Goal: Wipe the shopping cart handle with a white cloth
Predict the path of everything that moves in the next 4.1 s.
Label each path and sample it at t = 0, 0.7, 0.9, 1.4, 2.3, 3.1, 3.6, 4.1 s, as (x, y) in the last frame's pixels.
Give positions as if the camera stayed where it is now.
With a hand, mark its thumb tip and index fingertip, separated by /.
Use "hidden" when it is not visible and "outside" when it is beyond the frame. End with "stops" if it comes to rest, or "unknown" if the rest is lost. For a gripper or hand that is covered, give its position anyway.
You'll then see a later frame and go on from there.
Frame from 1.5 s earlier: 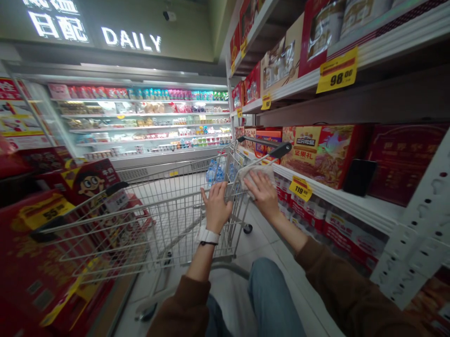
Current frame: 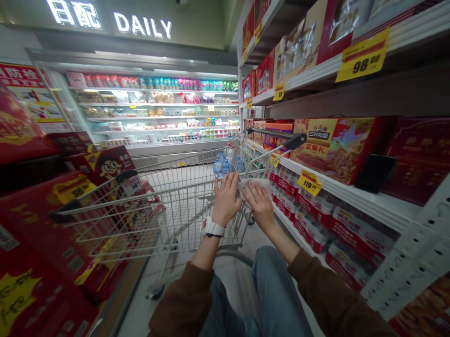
white cloth: (255, 188) (256, 193) (263, 176) (261, 180) (253, 195) (244, 218) (246, 210) (247, 198)
left hand: (237, 197)/(238, 174) (223, 231)/(224, 211) (224, 231)/(223, 212) (225, 234)/(223, 213) (228, 234)/(224, 214) (227, 236)/(224, 214) (228, 236)/(224, 215) (234, 238)/(228, 215)
right hand: (255, 202)/(242, 191) (260, 205)/(245, 192) (263, 191)/(250, 175) (261, 197)/(248, 181) (253, 209)/(240, 195) (247, 229)/(233, 221) (247, 222)/(235, 213) (251, 213)/(236, 198)

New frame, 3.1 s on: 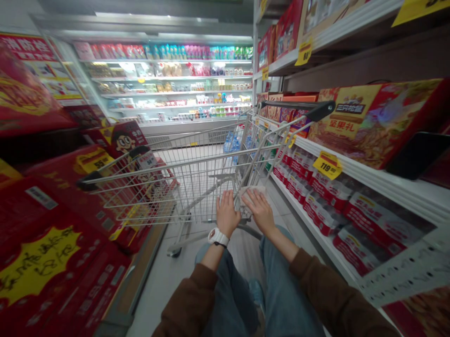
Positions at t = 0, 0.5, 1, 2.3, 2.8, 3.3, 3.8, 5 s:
white cloth: (252, 196) (255, 188) (257, 175) (251, 190) (259, 190) (268, 188) (274, 186) (275, 178)
wire shopping cart: (197, 181) (197, 181) (194, 181) (207, 181) (216, 180) (229, 179) (237, 175) (233, 177)
left hand: (235, 211)/(232, 191) (236, 211)/(232, 191) (241, 213)/(237, 191) (210, 217)/(206, 198) (219, 215)/(215, 193) (231, 212)/(228, 190) (231, 206)/(231, 188) (231, 207)/(231, 190)
right hand: (255, 206)/(241, 197) (255, 199)/(244, 190) (260, 191)/(246, 175) (263, 199)/(250, 187) (270, 195)/(256, 185) (281, 192)/(269, 181) (284, 192)/(271, 182) (278, 189)/(266, 179)

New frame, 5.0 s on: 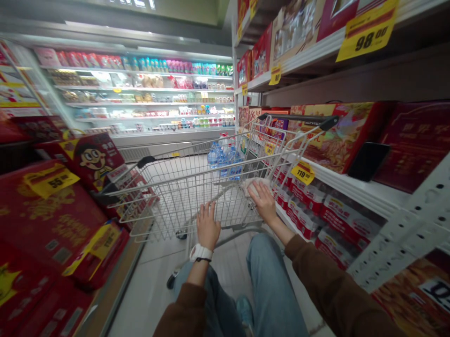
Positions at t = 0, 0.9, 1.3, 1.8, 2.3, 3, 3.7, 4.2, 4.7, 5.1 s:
white cloth: (256, 187) (249, 190) (244, 199) (241, 193) (239, 192) (234, 197) (229, 200) (225, 198) (227, 194) (228, 207)
left hand: (214, 221)/(214, 203) (213, 223)/(213, 204) (215, 224)/(213, 204) (216, 225)/(214, 205) (215, 227)/(214, 206) (193, 230)/(192, 213) (197, 230)/(197, 212) (200, 230)/(200, 212) (200, 232)/(204, 213) (192, 231)/(194, 214)
right hand: (260, 198)/(248, 189) (256, 203)/(240, 190) (249, 213)/(235, 200) (245, 207)/(231, 194) (244, 205)/(229, 192) (239, 211)/(223, 198) (235, 215)/(218, 203) (230, 210)/(214, 199) (233, 208)/(217, 195) (238, 221)/(219, 210)

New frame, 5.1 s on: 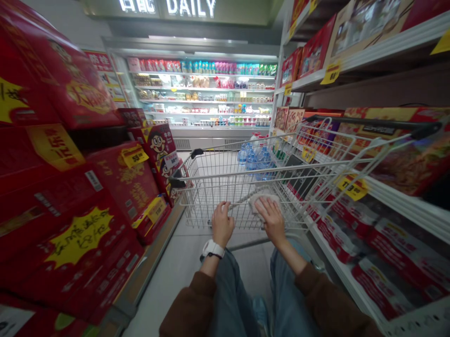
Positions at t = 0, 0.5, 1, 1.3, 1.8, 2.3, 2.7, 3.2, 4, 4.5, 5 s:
white cloth: (264, 203) (264, 203) (258, 203) (256, 189) (252, 193) (247, 199) (244, 205) (237, 207) (227, 199) (227, 206) (231, 203)
left hand: (228, 217)/(231, 202) (226, 217)/(229, 203) (227, 218)/(230, 202) (227, 221)/(231, 203) (227, 221)/(231, 205) (226, 223)/(231, 206) (224, 223)/(229, 207) (205, 224)/(205, 205) (206, 225)/(207, 207) (206, 225)/(209, 209) (209, 224)/(212, 208)
right hand: (271, 219)/(256, 204) (271, 218)/(255, 203) (264, 216)/(249, 204) (261, 203)/(247, 191) (258, 207)/(242, 193) (251, 210)/(237, 200) (249, 216)/(235, 207) (240, 215)/(229, 210) (232, 209)/(218, 199) (230, 215)/(217, 207) (235, 212)/(222, 205)

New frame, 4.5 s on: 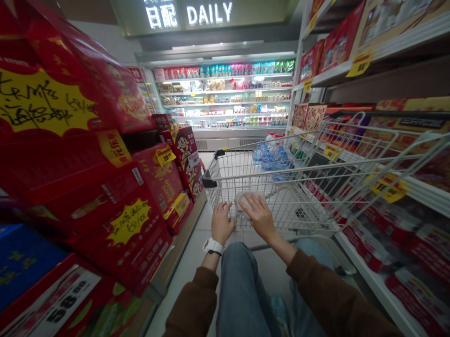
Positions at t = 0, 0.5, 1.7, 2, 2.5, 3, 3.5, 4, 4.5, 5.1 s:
white cloth: (249, 201) (252, 198) (243, 204) (236, 198) (232, 200) (226, 200) (225, 200) (228, 202) (235, 206) (239, 202)
left hand: (229, 218)/(231, 204) (231, 217)/(234, 203) (215, 218)/(221, 200) (214, 218)/(220, 201) (212, 220)/(217, 203) (204, 217)/(213, 202) (205, 218)/(213, 203) (210, 215)/(215, 201) (213, 215)/(215, 200) (215, 213)/(217, 200)
right hand: (252, 210)/(239, 201) (256, 207)/(244, 200) (243, 212)/(233, 203) (234, 206)/(226, 198) (226, 208)/(220, 201) (220, 210)/(214, 202) (219, 210)/(213, 202) (223, 211)/(217, 204) (231, 213)/(225, 206) (235, 209)/(226, 201)

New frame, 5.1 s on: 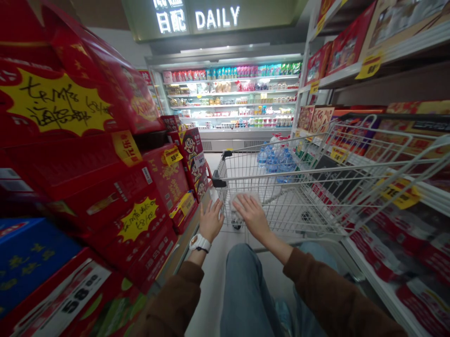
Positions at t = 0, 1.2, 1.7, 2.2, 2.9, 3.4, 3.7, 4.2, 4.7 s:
white cloth: (245, 203) (247, 191) (245, 189) (254, 186) (262, 188) (267, 188) (270, 186) (276, 187) (281, 188)
left hand: (221, 213)/(224, 201) (223, 198)/(227, 177) (225, 199)/(233, 177) (226, 199)/(233, 177) (230, 198)/(233, 177) stops
right hand: (242, 210)/(232, 202) (243, 199)/(236, 192) (243, 195)/(236, 189) (254, 193)/(244, 186) (261, 196)/(252, 190) (269, 195)/(258, 189) (272, 195)/(260, 188) (279, 196)/(266, 188) (288, 197)/(272, 187)

